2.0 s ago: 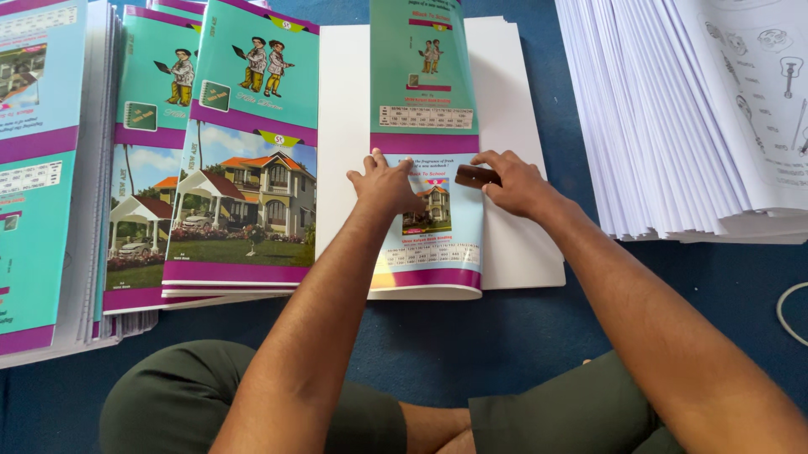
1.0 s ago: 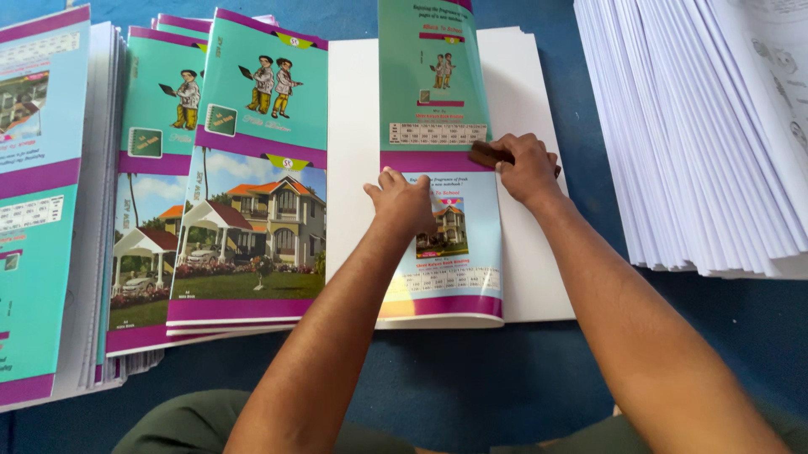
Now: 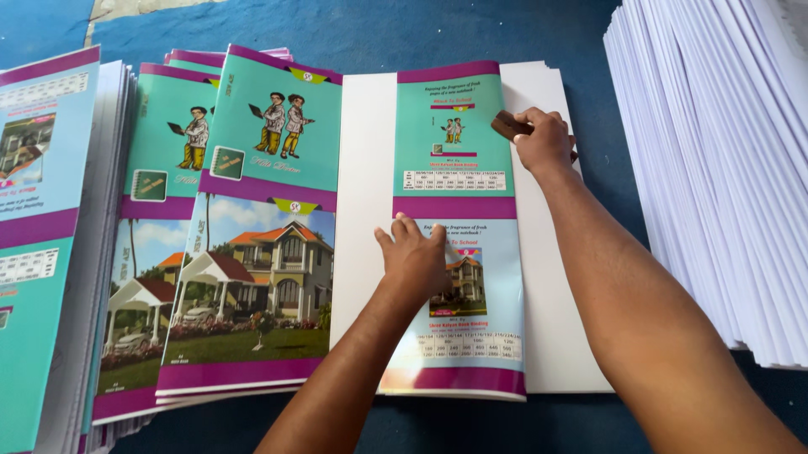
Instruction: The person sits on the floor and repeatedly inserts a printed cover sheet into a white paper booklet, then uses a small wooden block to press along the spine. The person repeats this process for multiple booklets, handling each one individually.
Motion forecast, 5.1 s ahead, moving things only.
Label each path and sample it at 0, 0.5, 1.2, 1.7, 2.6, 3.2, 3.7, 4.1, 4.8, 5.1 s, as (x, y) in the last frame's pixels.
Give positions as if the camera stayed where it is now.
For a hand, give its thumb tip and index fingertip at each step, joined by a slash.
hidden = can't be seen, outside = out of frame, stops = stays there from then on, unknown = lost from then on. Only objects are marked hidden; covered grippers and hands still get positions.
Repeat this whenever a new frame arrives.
small dark wooden block: (515, 127) (512, 93) (514, 91) (515, 143) (520, 268) (529, 341) (534, 395) (539, 406) (656, 291) (659, 299)
teal and purple printed cover sheet: (456, 209) (455, 214) (454, 217) (453, 211) (450, 202) (450, 202) (451, 202) (453, 204) (452, 208) (436, 198)
left hand: (445, 281)/(434, 227) (440, 290)/(433, 230) (433, 281)/(432, 230) (435, 273)/(433, 224) (429, 262)/(424, 208) (436, 266)/(424, 208) (426, 248)/(420, 215) (440, 268)/(437, 251) (508, 303)/(477, 246) (487, 285)/(474, 236)
right hand: (517, 140)/(517, 118) (516, 112)/(518, 91) (516, 111)/(521, 91) (514, 156)/(511, 136) (514, 255)/(500, 236) (522, 315)/(506, 296) (534, 344)/(512, 334) (532, 347)/(510, 332) (613, 267)/(621, 253) (584, 258)/(598, 237)

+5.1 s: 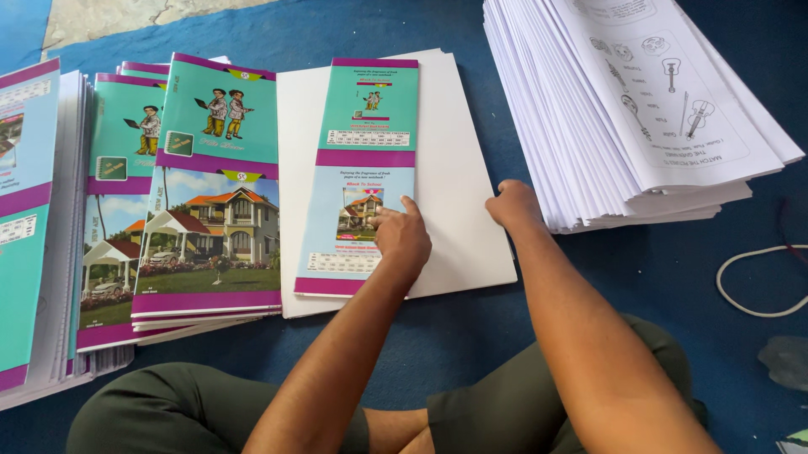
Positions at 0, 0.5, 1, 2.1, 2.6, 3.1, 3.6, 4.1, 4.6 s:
teal and purple printed cover sheet: (364, 164) (354, 162) (327, 128) (216, 172) stops
teal and purple printed cover sheet: (448, 164) (448, 164) (448, 164) (448, 164) (448, 164) (386, 171) (385, 166) (383, 164) (389, 170)
left hand: (416, 232)/(401, 194) (397, 219)/(397, 219) (338, 196)/(339, 197) (171, 211)/(172, 196) (180, 221)/(170, 208) (244, 214)/(239, 190) (281, 217)/(283, 228) (284, 228)/(277, 241) (304, 231)/(294, 213)
right hand: (491, 202)/(501, 186) (476, 213)/(502, 196) (476, 212)/(511, 190) (478, 209)/(509, 192) (470, 209)/(505, 192) (482, 194)/(490, 187) (485, 186)/(488, 179) (492, 183)/(493, 173) (491, 190)/(502, 169)

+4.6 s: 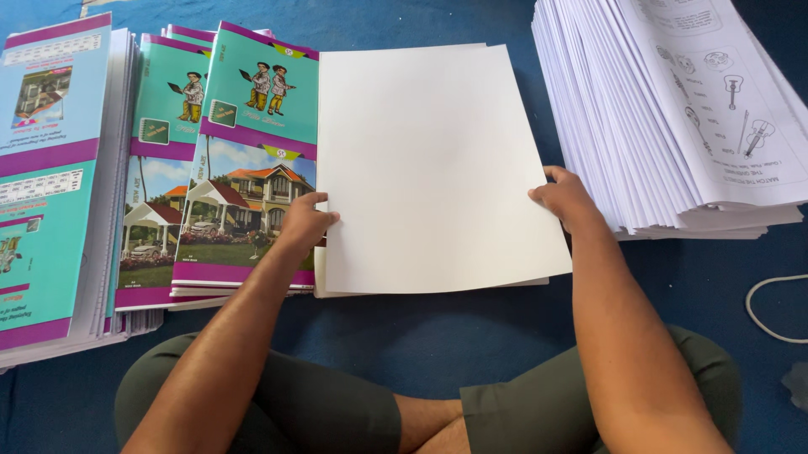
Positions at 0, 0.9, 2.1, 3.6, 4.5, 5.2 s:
teal and purple printed cover sheet: (432, 164) (437, 164) (429, 141) (423, 149) stops
left hand: (337, 215)/(327, 197) (375, 212)/(363, 189) (393, 203)/(382, 212) (366, 210)/(360, 201) (408, 218)/(399, 199) (405, 219)/(403, 170)
right hand: (530, 194)/(541, 174) (486, 155)/(492, 135) (412, 192)/(406, 174) (415, 187)/(430, 153) (420, 175)/(427, 154) (428, 181)/(439, 153)

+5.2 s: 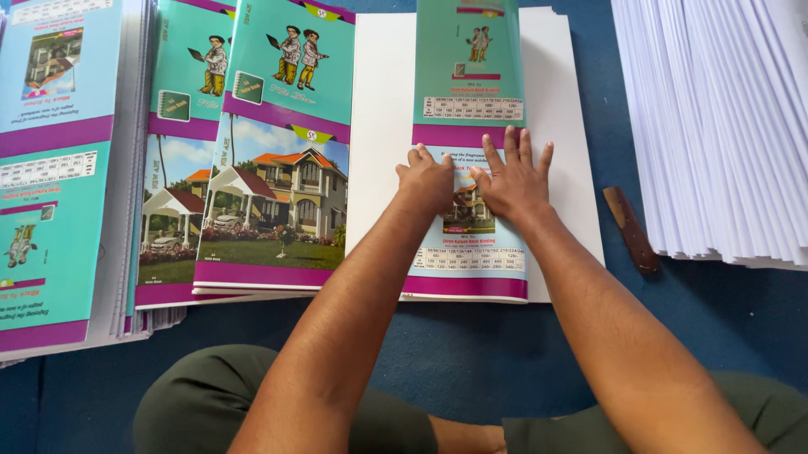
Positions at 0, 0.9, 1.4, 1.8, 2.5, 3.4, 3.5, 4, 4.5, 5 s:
small dark wooden block: (630, 231) (630, 231) hidden hidden (604, 151) (523, 150) (523, 138) (522, 103) (519, 69) (522, 37)
left hand: (444, 211)/(444, 155) (457, 210)/(443, 156) (457, 214)/(444, 158) (456, 213)/(443, 158) (455, 211)/(440, 160) (452, 211)/(462, 148) stops
right hand: (473, 170)/(487, 137) (483, 165)/(497, 136) (571, 158)/(567, 136) (617, 212)/(620, 211) (603, 168)/(620, 149) (527, 161)/(522, 140) (526, 151)/(523, 129) (525, 117)/(520, 98) (523, 87)/(522, 67) (527, 60)/(526, 39)

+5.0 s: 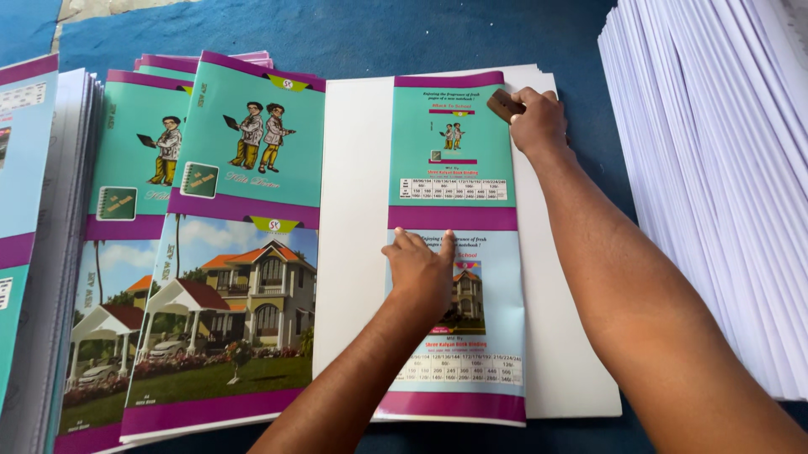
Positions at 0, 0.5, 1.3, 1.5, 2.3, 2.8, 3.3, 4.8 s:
small dark wooden block: (508, 106) (510, 86) (508, 112) (506, 127) (504, 189) (505, 242) (509, 296) (577, 300)
left hand: (440, 290)/(447, 229) (437, 288)/(447, 227) (440, 287)/(448, 228) (440, 290)/(449, 228) (441, 292)/(435, 230) (444, 286)/(428, 232) (443, 287)/(422, 228) (469, 298)/(472, 283)
right hand: (516, 119)/(514, 97) (516, 100)/(517, 82) (514, 123)/(512, 101) (512, 138)/(510, 115) (512, 201)/(507, 180) (515, 255)/(506, 233) (521, 305)/(506, 290) (576, 303)/(573, 280)

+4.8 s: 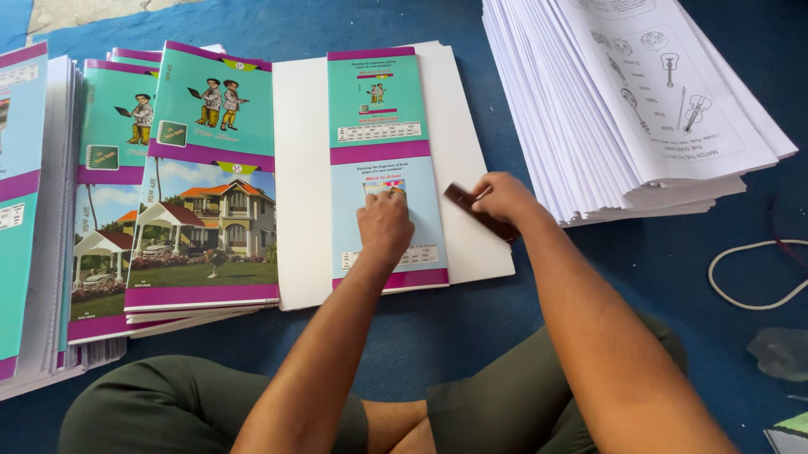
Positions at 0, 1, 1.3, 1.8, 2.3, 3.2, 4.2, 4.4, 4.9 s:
small dark wooden block: (481, 212) (522, 187) (522, 187) (522, 187) (522, 187) (522, 187) hidden hidden hidden
teal and purple printed cover sheet: (381, 156) (361, 154) (348, 150) (315, 100) (256, 138) (207, 165) stops
cover sheet with white inside: (454, 145) (454, 145) (454, 145) (454, 145) (454, 145) (454, 145) (377, 165) stops
left hand: (398, 215)/(399, 205) (407, 216)/(404, 182) (384, 210)/(384, 172) (301, 183)/(292, 135) (212, 180)/(192, 136) (147, 220)/(130, 192) (241, 207)/(237, 192) (268, 217)/(265, 208) (289, 234)/(279, 215)
right hand: (476, 208)/(475, 195) (478, 212)/(495, 205) (476, 212)/(495, 202) (476, 211)/(495, 198) (477, 212)/(498, 195) (470, 206)/(501, 189) (482, 186)/(490, 174) (482, 182)/(484, 168) (491, 182)/(493, 171)

